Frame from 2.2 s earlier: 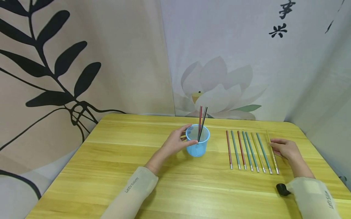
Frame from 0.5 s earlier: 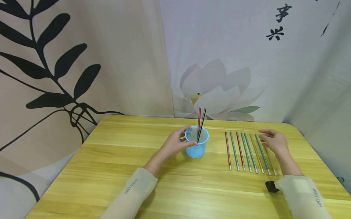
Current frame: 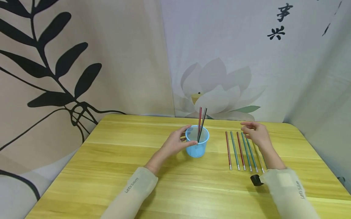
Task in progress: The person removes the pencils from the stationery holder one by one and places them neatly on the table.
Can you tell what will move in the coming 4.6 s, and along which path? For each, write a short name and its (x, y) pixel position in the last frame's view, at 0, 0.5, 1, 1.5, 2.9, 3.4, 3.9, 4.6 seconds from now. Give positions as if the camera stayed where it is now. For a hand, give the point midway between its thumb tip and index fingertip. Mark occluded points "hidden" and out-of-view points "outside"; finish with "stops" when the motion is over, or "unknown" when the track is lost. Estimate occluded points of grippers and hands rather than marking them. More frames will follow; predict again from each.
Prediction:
black striped pencil: (201, 128) (201, 128) (201, 128) (201, 128) (202, 127) (207, 117) (219, 107) (248, 111)
right hand: (238, 125) (225, 123) (214, 121) (206, 122) (200, 121) (206, 112) (218, 104) (245, 106)

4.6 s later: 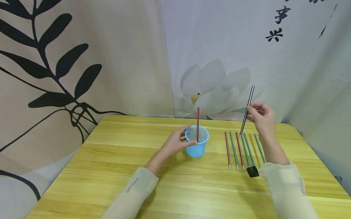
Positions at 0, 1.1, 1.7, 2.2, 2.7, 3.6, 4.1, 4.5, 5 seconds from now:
black striped pencil: (247, 111) (276, 138) (275, 147) hidden hidden (271, 155) stops
right hand: (244, 106) (270, 130) (269, 138) unknown

